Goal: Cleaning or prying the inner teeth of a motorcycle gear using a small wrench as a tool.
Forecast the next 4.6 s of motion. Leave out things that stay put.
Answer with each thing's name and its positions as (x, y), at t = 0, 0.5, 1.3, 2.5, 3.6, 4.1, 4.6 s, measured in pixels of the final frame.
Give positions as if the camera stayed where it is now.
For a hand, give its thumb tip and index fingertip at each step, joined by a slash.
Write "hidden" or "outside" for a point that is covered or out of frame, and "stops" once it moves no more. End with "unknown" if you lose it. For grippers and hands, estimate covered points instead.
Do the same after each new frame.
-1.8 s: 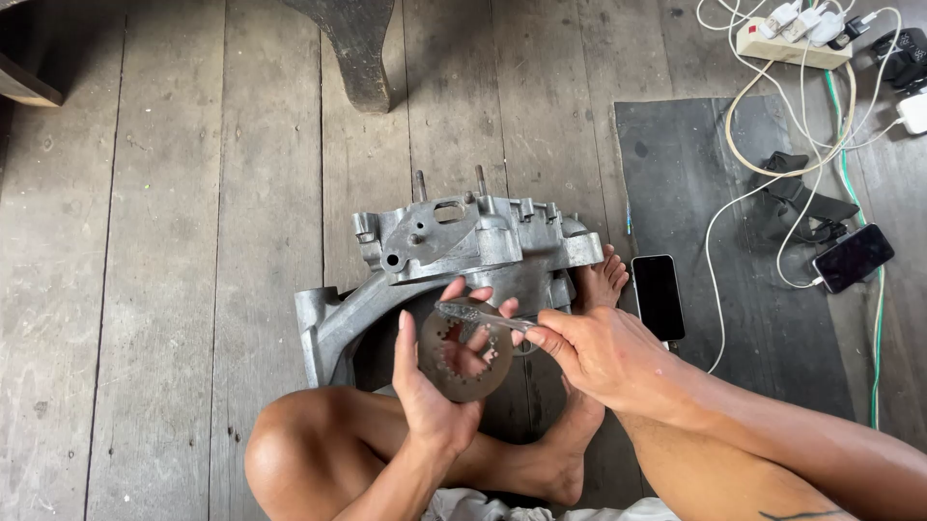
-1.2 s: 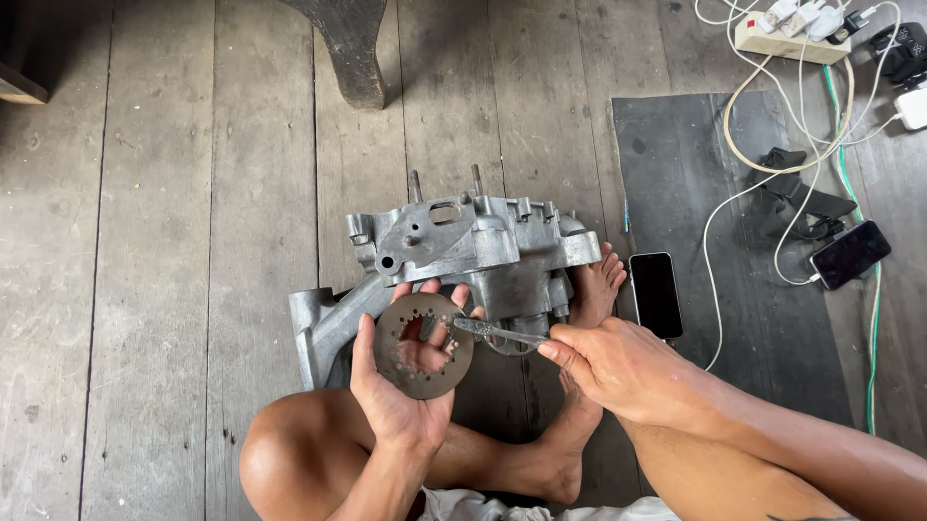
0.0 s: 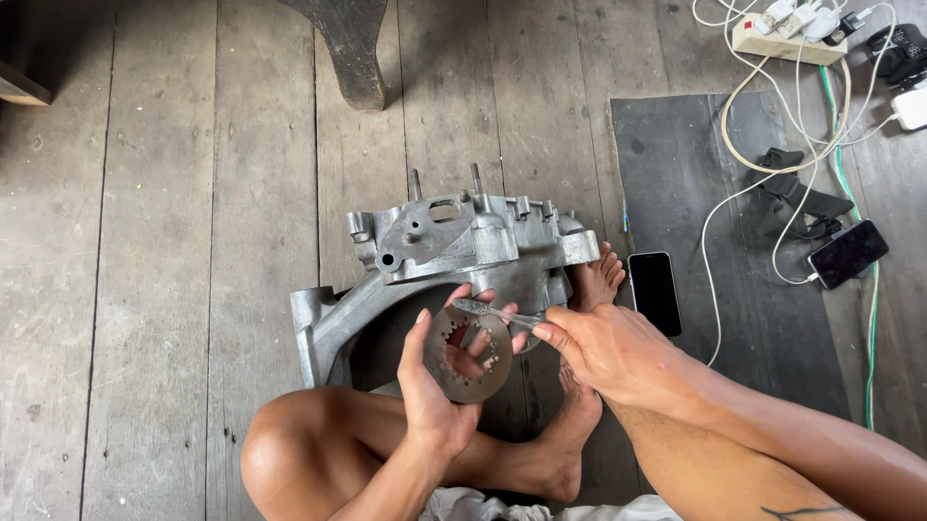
round metal clutch plate with inner teeth: (468, 352) (469, 354) (479, 361) (462, 353) (454, 349) (429, 345) (430, 345)
small clear-handled brush tool: (504, 316) (481, 352) (482, 335) (505, 318) (507, 323) (509, 331) (500, 366)
left hand: (427, 313)/(468, 291) (429, 311)/(473, 291) (417, 322)/(484, 296) (407, 312)/(469, 292) (400, 312)/(457, 291) (371, 315)/(422, 288) (368, 322)/(417, 288)
right hand: (540, 332)/(566, 345) (519, 361)/(549, 372) (524, 349)/(531, 359) (543, 334)/(573, 348) (549, 336)/(581, 351) (546, 349)/(583, 364) (536, 374)/(590, 382)

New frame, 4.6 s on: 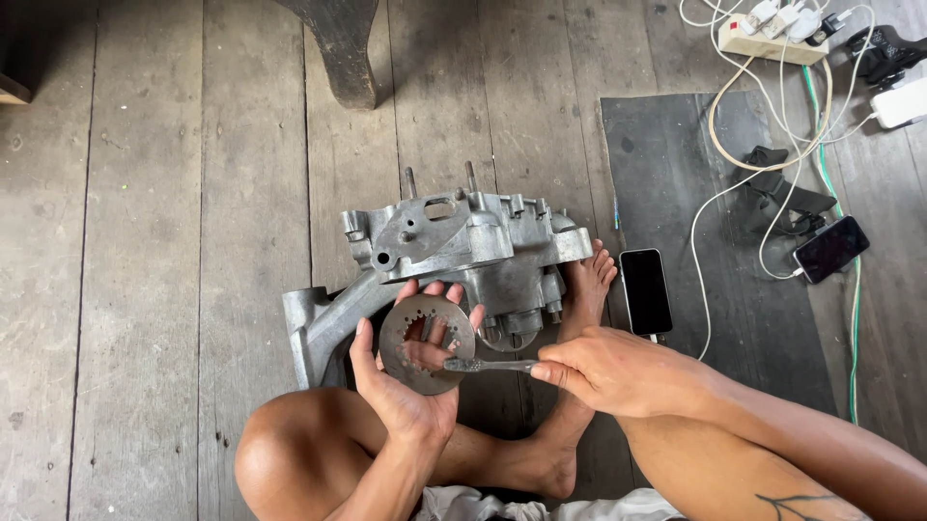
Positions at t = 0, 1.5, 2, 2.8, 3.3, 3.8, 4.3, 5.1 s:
small clear-handled brush tool: (497, 365) (510, 361) (514, 335) (504, 368) (503, 380) (504, 384) (522, 354) (517, 363)
left hand: (364, 322)/(413, 287) (366, 315)/(427, 280) (369, 318)/(433, 285) (376, 317)/(443, 285) (360, 318)/(424, 282) (367, 314)/(430, 281) stops
right hand: (533, 372)/(586, 380) (557, 369)/(593, 381) (558, 344)/(597, 361) (541, 376)/(589, 386) (538, 385)/(586, 393) (539, 387)/(588, 393) (555, 362)/(586, 383) (557, 375)/(597, 391)

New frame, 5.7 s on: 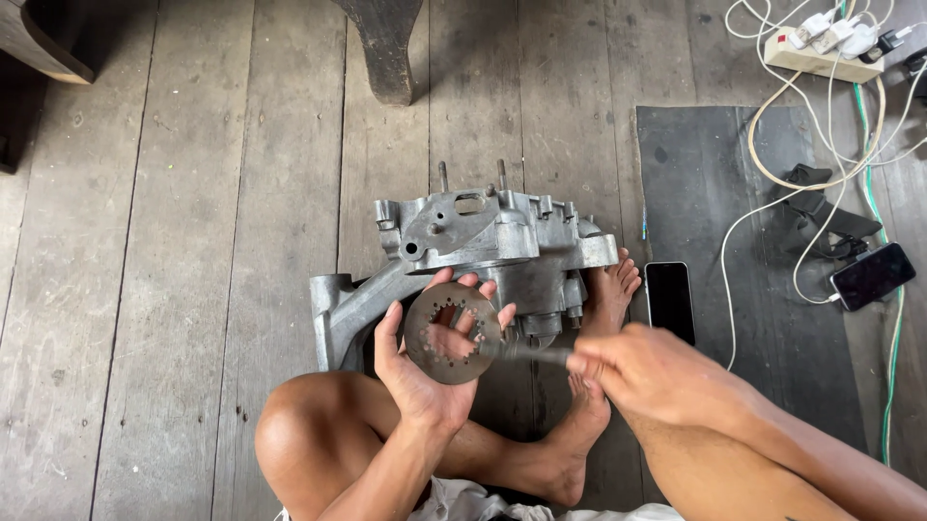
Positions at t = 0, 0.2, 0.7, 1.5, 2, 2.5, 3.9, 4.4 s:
round metal clutch plate with inner teeth: (452, 333) (454, 334) (458, 335) (492, 352) (473, 348) (446, 341) (492, 361) (482, 353)
small clear-handled brush tool: (536, 353) (536, 331) (530, 357) (494, 324) (507, 314) (520, 326) (501, 326) (486, 370)
left hand: (397, 304)/(448, 274) (400, 304)/(450, 276) (403, 304)/(455, 276) (426, 319)/(496, 292) (409, 314)/(471, 283) (387, 312)/(432, 280) (448, 311)/(495, 299) (418, 304)/(488, 291)
right hand: (570, 366)/(612, 381) (578, 343)/(612, 364) (566, 374)/(599, 397) (536, 340)/(566, 364) (546, 332)/(575, 351) (555, 344)/(591, 366) (537, 340)/(544, 359) (526, 376)/(565, 386)

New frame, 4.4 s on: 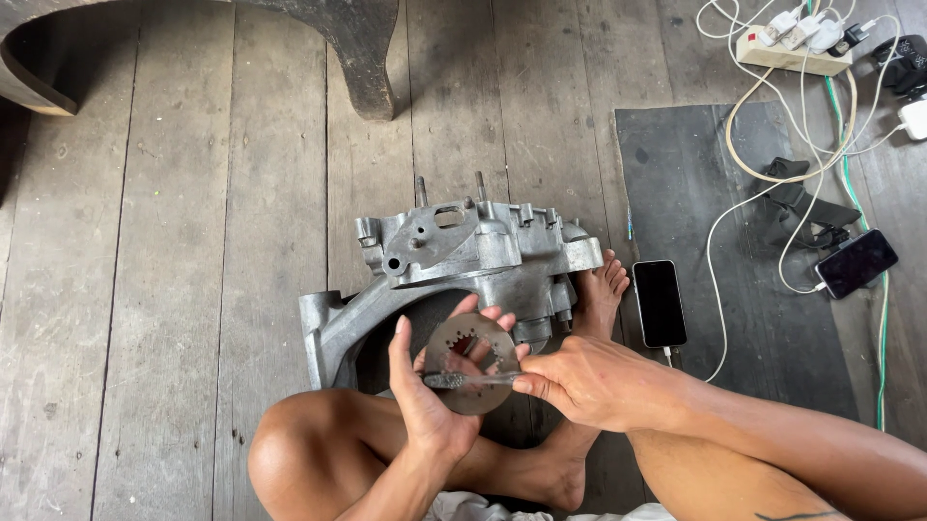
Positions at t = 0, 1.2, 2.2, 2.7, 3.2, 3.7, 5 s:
round metal clutch plate with inner teeth: (471, 363) (440, 356) (435, 351) (451, 356) (452, 356) (468, 367) (470, 365)
small clear-handled brush tool: (477, 379) (514, 339) (512, 339) (495, 376) (488, 393) (493, 330) (497, 328)
left hand: (405, 318)/(474, 301) (381, 326)/(431, 297) (385, 324)/(421, 292) (398, 323)/(445, 295) (397, 329)/(449, 297) (410, 332)/(464, 305) (417, 326)/(468, 305)
right hand: (516, 384)/(556, 391) (549, 354)/(589, 374) (550, 351)/(590, 367) (532, 384)/(587, 392) (527, 397)/(576, 398) (532, 345)/(547, 358) (533, 342)/(519, 350)

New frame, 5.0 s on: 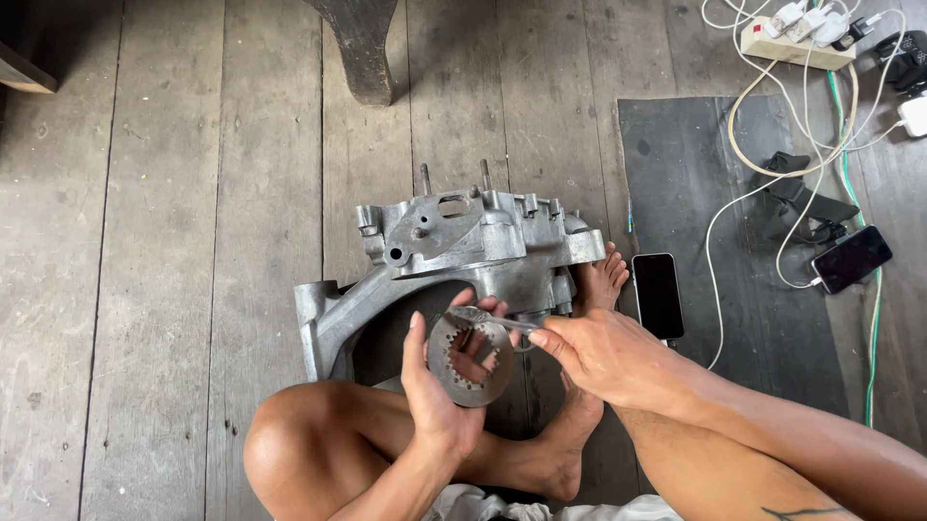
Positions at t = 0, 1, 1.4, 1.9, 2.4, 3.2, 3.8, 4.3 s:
round metal clutch plate with inner teeth: (471, 357) (477, 362) (448, 351) (432, 344) (448, 351) (447, 350) (427, 343) (473, 361)
small clear-handled brush tool: (498, 320) (473, 359) (511, 322) (507, 367) (485, 368) (511, 323) (506, 368) (473, 352)
left hand: (417, 317)/(469, 297) (414, 322)/(482, 299) (386, 316)/(445, 291) (369, 319)/(422, 290) (380, 323)/(440, 291) (381, 320)/(445, 290) (361, 318)/(415, 288) (411, 324)/(471, 299)
right hand: (535, 335)/(519, 343) (515, 366)/(547, 379) (549, 340)/(587, 359) (546, 378)/(597, 395) (528, 376)/(578, 389) (549, 340)/(582, 368) (545, 379)/(593, 398) (512, 364)/(527, 382)

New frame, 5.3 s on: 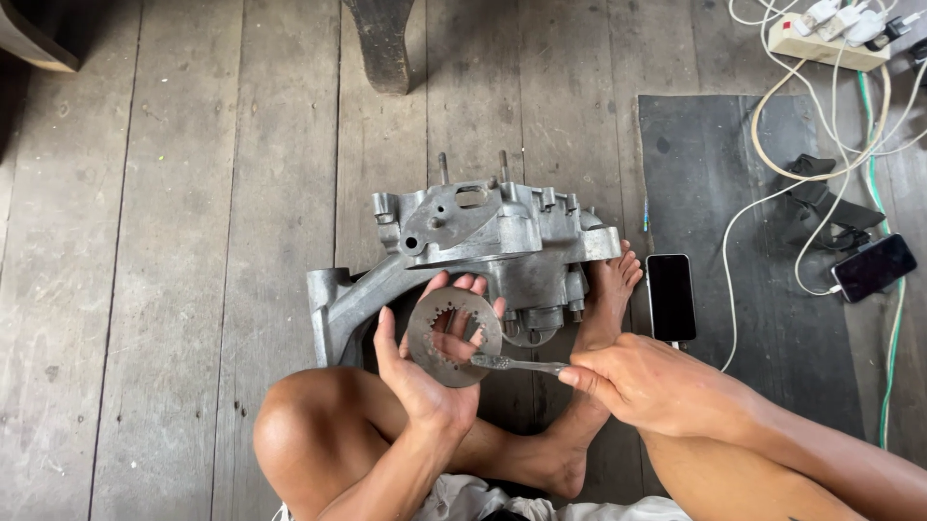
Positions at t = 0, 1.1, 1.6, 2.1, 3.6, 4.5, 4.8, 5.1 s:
round metal clutch plate with inner teeth: (455, 337) (451, 337) (456, 337) (484, 351) (491, 359) (495, 362) stops
small clear-handled brush tool: (521, 365) (521, 364) (519, 363) (518, 319) (524, 320) (518, 335) (512, 377) (511, 362)
left hand: (387, 310)/(444, 279) (384, 311)/(440, 279) (402, 306)/(450, 277) (450, 302)/(493, 289) (458, 308)/(506, 298) (468, 311)/(515, 303) (470, 312)/(522, 306) (463, 310)/(524, 308)
right hand: (564, 374)/(616, 391) (562, 374)/(611, 388) (557, 372)/(613, 382) (561, 338)/(599, 357) (566, 338)/(603, 361) (557, 344)/(589, 364) (549, 383)/(569, 397) (554, 373)/(605, 391)

